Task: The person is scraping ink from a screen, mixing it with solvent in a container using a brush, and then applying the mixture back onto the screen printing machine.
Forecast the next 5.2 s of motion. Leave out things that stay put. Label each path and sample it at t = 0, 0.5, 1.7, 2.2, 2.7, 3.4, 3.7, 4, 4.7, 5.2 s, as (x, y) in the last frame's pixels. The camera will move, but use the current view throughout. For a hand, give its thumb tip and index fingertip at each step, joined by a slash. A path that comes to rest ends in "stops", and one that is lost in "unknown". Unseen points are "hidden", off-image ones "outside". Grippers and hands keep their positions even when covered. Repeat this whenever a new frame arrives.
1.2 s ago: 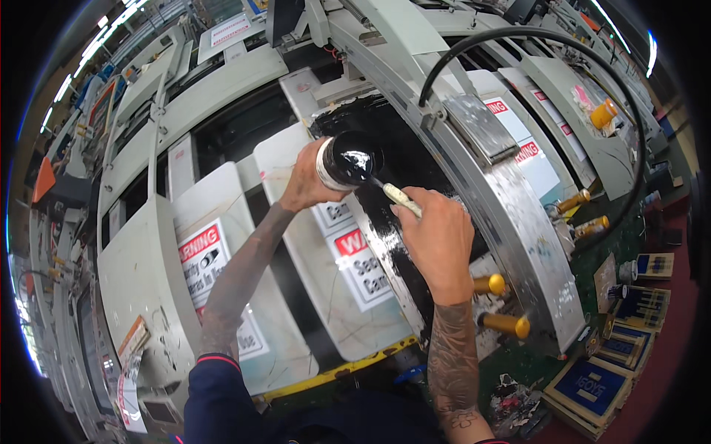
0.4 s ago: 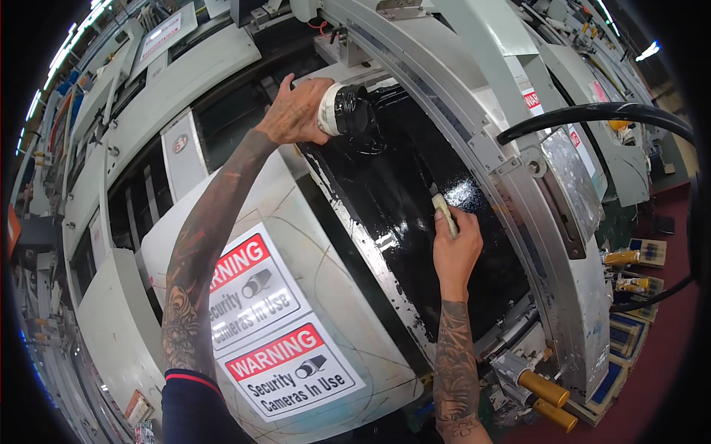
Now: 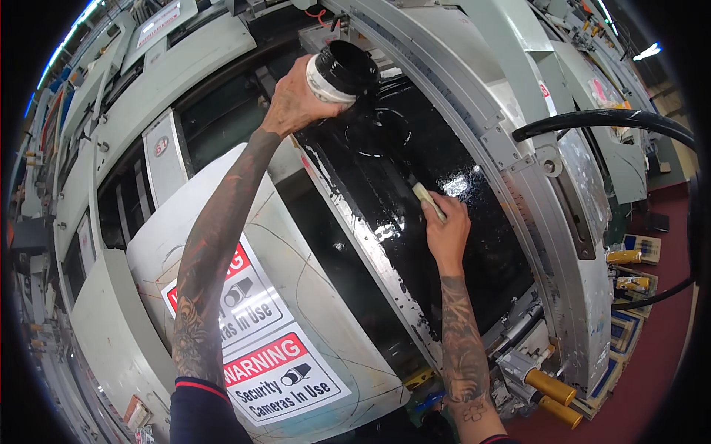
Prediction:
white ink container with black interior: (341, 73) (323, 85) (294, 147) (385, 253) (441, 410) outside outside outside outside outside
ink spatula with cream handle: (421, 192) (445, 143) (407, 357) (456, 382) (469, 415) outside outside outside outside outside
left hand: (345, 108)/(326, 60) (339, 108)/(307, 59) (327, 212)/(290, 154) (405, 333)/(358, 235) (450, 441)/(426, 385) outside/(516, 440) outside outside outside outside
right hand: (428, 204)/(432, 194) (454, 153)/(460, 146) (413, 375)/(407, 373) (454, 397)/(462, 396) (467, 421)/(472, 420) outside outside outside outside outside

